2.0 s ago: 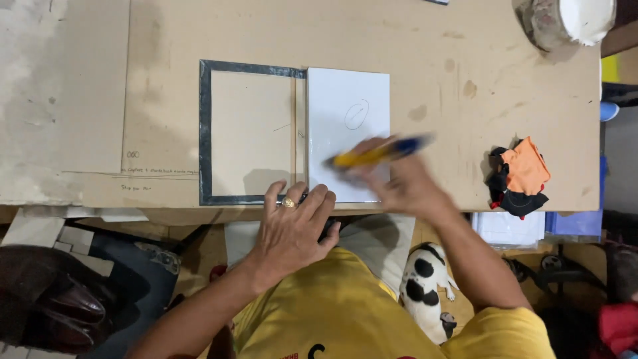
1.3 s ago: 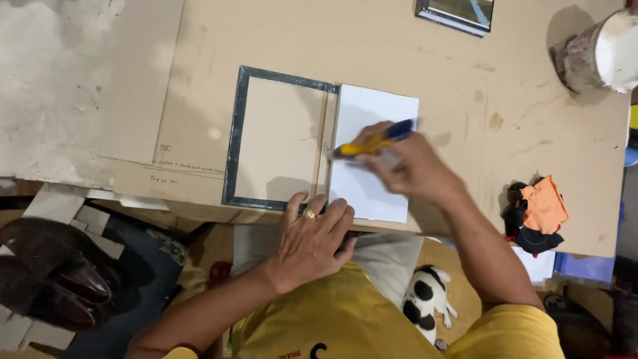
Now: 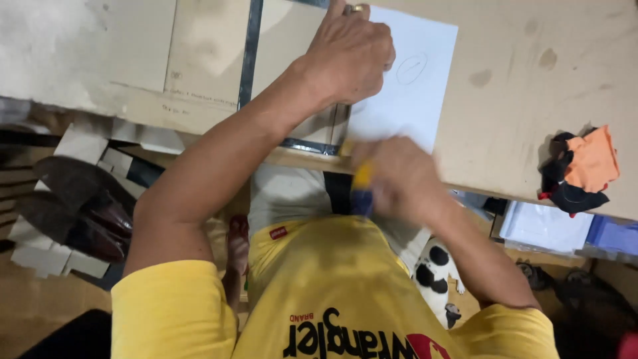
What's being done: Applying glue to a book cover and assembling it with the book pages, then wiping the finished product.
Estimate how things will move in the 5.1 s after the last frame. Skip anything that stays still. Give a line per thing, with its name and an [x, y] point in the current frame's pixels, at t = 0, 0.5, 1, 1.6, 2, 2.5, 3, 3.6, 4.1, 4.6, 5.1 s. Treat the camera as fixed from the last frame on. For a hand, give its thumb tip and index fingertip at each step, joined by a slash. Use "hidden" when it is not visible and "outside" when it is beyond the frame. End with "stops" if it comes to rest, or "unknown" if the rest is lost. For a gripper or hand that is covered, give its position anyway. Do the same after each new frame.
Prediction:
green hardcover book with white pages: [351, 85] [351, 85] [351, 85] [348, 80] [347, 80] [350, 76] [356, 78] [355, 77] [462, 22] [407, 23] [392, 23]
glue brush with yellow and blue handle: [363, 176] outside outside stops
left hand: [360, 62]/[368, 75] [367, 72]/[380, 67] [350, 103]/[352, 85] [320, 84]/[336, 70] [262, 42]/outside [275, 26]/outside [290, 25]/outside [293, 24]/outside [412, 65]/outside [392, 125]/[393, 35] [388, 123]/[380, 31]
right hand: [383, 176]/[371, 162] outside [495, 100]/[470, 96] [453, 90]/[441, 102] [445, 107]/[431, 99] [441, 110]/[442, 103] [442, 112]/[432, 95] [443, 109]/[424, 98] [450, 109]/[439, 83] [389, 140]/[399, 84] [374, 142]/[389, 86]

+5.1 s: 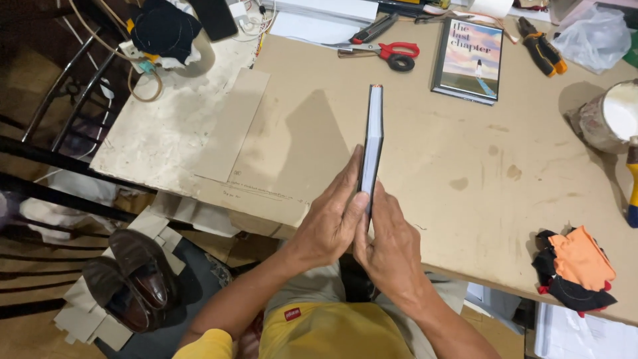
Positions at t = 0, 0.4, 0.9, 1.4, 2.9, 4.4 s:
green hardcover book with white pages: [372, 145] [354, 139] [349, 139] [345, 141] [398, 239] [452, 200]
left hand: [363, 194]/[359, 147] [351, 132]/[343, 93] [348, 130]/[339, 94] [342, 136]/[335, 100] [353, 240]/[339, 234] [396, 234]/[396, 211]
right hand: [364, 214]/[369, 177] [358, 160]/[360, 136] [355, 158]/[359, 133] [348, 159]/[355, 134] [460, 214]/[460, 204] [498, 145]/[493, 144]

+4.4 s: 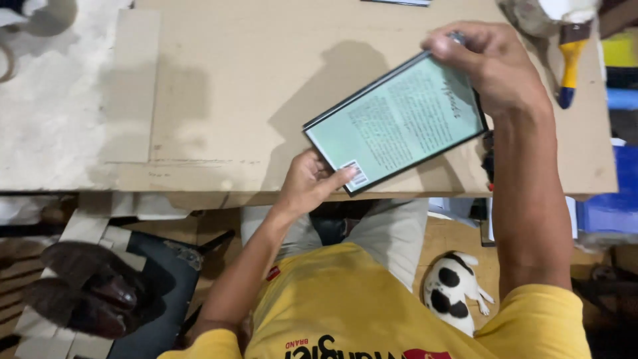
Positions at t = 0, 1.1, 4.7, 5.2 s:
green hardcover book with white pages: [399, 120] [294, 119] [344, 108] [356, 103]
orange and black cloth wad: [489, 160] [489, 160] [349, 117] [444, 128]
left hand: [350, 170]/[346, 146] [284, 100]/[243, 86] [315, 47]/[302, 48] [386, 74]/outside
right hand: [436, 46]/[431, 45] [367, 176]/[338, 150] [348, 141]/[337, 129] [504, 103]/[513, 74]

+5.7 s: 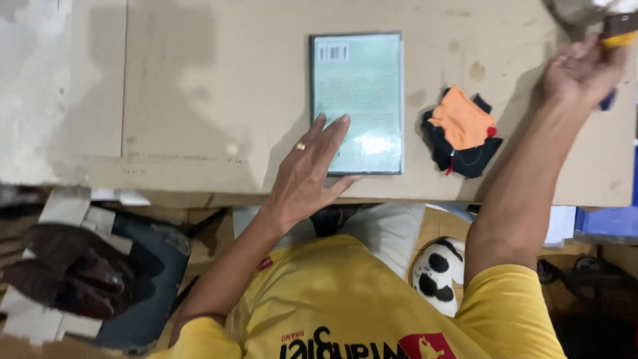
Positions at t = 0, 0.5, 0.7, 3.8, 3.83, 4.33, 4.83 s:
green hardcover book with white pages: [357, 104] [357, 104] [353, 105] [438, 46] [412, 67] [362, 118] [317, 111]
glue brush with yellow and blue handle: [618, 45] [604, 60] [620, 59] hidden hidden hidden hidden
left hand: [360, 176]/[345, 123] [357, 183]/[337, 127] [331, 172]/[308, 134] [401, 93]/[366, 98] [396, 117]/[377, 118] [371, 192]/[378, 151] [276, 183]/[255, 159]
right hand: [618, 42]/[610, 34] [625, 61]/[629, 45] [634, 62]/[634, 53] unknown

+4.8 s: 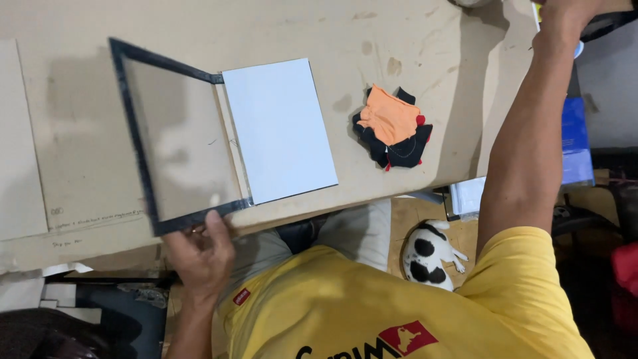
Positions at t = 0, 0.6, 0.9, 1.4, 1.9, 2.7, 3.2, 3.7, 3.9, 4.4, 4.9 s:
green hardcover book with white pages: [239, 138] [216, 155] stops
glue brush with yellow and blue handle: hidden [334, 114] [246, 85] [222, 55] [283, 51] [275, 63] [297, 166] [238, 153] [268, 234] [303, 216] [315, 199]
left hand: [215, 217]/[189, 199] [287, 237]/[274, 218] [288, 232]/[277, 211] [288, 234]/[281, 209] [285, 237]/[285, 210] [275, 234]/[283, 211] [148, 251]/[192, 216] [212, 113]/[232, 113] [208, 115]/[226, 121] [233, 96]/[240, 103] [232, 98]/[226, 111]

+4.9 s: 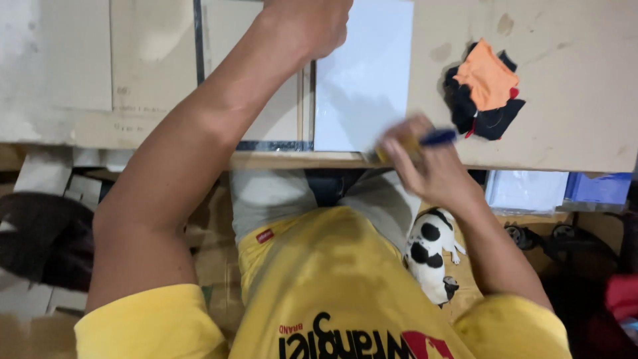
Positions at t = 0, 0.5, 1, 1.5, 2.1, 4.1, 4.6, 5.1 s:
glue brush with yellow and blue handle: [409, 145] [415, 113] [436, 104] [443, 30] [410, 102] hidden outside [306, 35]
left hand: [318, 19]/[305, 34] [316, 27]/[312, 31] [331, 159]/[329, 138] [333, 161]/[328, 139] [336, 161]/[328, 139] [274, 101]/[265, 100] [267, 105]/[261, 101] [266, 109]/[260, 99]
right hand: [388, 142]/[387, 141] [391, 115]/[388, 127] [399, 111]/[411, 93] [414, 53]/[422, 45] [382, 123]/[376, 112] unknown

